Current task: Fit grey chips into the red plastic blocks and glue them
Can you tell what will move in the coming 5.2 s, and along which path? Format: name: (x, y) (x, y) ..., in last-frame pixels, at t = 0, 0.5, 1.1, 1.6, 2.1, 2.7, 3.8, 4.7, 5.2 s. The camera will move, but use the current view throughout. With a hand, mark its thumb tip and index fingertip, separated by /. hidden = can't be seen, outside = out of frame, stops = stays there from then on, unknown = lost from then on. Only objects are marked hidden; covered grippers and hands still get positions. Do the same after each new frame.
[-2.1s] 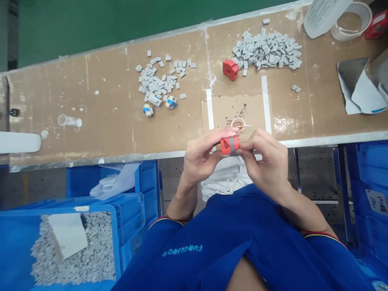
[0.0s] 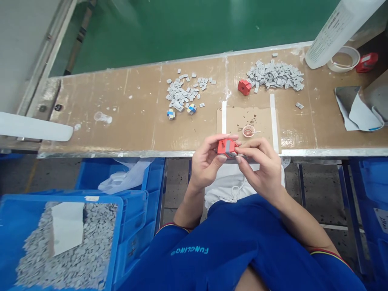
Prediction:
red plastic block with grey stripe: (227, 146) (249, 164) (251, 159) (253, 155) (256, 158) (245, 155) (250, 161) outside hidden
left hand: (227, 158)/(229, 137) (242, 176)/(243, 155) (240, 166)/(246, 163) (241, 159)/(249, 158) (244, 161)/(250, 160) (254, 170)/(253, 140) (252, 168)/(262, 152) unknown
right hand: (238, 157)/(234, 154) (244, 173)/(250, 149) (244, 165)/(241, 146) (248, 160)/(244, 145) (250, 163)/(246, 150) (249, 160)/(246, 151) (259, 164)/(255, 165) outside unknown

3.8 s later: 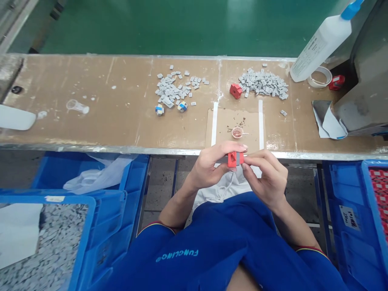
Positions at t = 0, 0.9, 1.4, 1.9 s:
red plastic block with grey stripe: (235, 159) outside hidden hidden
red plastic block: (236, 91) (236, 91) (236, 91) (225, 95)
right hand: (244, 163)/(239, 163) outside unknown

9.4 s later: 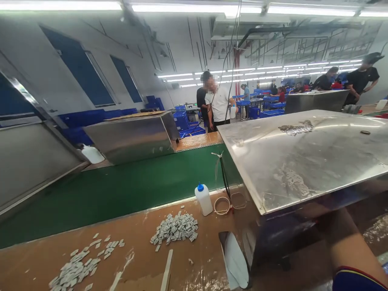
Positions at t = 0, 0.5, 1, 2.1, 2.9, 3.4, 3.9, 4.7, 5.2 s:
handful of red plastic blocks: hidden hidden outside (138, 258) stops

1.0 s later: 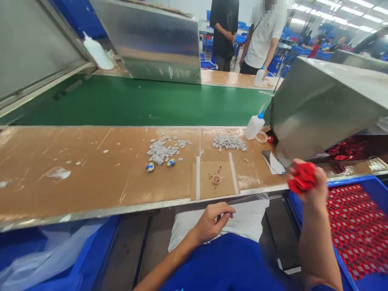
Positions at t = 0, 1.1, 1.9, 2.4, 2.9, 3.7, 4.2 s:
handful of red plastic blocks: (303, 177) (208, 148) stops
red plastic block: hidden (204, 164) (205, 188) stops
thin glue applicator stick: (219, 179) (219, 179) (220, 179) (218, 178) (220, 178) (212, 185) (218, 179)
left hand: (229, 215)/(235, 216) (204, 173)/(203, 160) (208, 195)/(207, 186) (211, 195)/(210, 186) (207, 194)/(208, 186) stops
right hand: (315, 168)/(299, 167) (198, 169)/(202, 163) (223, 178)/(225, 172) (219, 177)/(218, 180) (222, 176)/(226, 181) (213, 185)/(216, 189) (219, 180)/(220, 181)

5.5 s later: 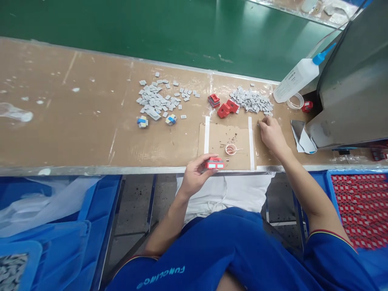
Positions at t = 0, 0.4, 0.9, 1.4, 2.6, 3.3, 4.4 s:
red plastic block: (215, 163) (209, 164) (207, 165) (217, 169) (222, 175) (222, 163) (223, 170)
small grey chip: hidden hidden (256, 134) (255, 138) (227, 173) (226, 161) (226, 169)
left hand: (219, 169)/(217, 156) (214, 170)/(211, 158) (212, 171)/(210, 158) (220, 174)/(220, 160) (225, 177)/(227, 167) (225, 172)/(225, 156) (223, 179)/(231, 165)
right hand: (262, 125)/(257, 124) (261, 125)/(256, 127) (260, 135)/(256, 139) (257, 138)/(254, 137) (230, 173)/(229, 183) (229, 168)/(225, 167) (228, 174)/(231, 182)

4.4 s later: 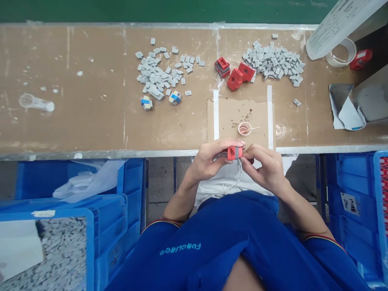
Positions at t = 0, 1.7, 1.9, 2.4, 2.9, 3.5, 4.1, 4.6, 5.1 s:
red plastic block: (235, 79) (212, 112) (215, 126) (224, 139) (227, 140) (230, 142) (226, 139) stops
thin glue applicator stick: (252, 129) (252, 129) (252, 129) (248, 124) (253, 128) (235, 135) (247, 126) (250, 128) (250, 128)
small grey chip: hidden hidden hidden hidden hidden hidden hidden (284, 73) (286, 81)
left hand: (234, 162)/(244, 147) (214, 116)/(216, 101) (218, 129)/(220, 115) (226, 145)/(227, 136) (231, 146)/(229, 134) (231, 145)/(231, 136) (231, 145)/(229, 132) stops

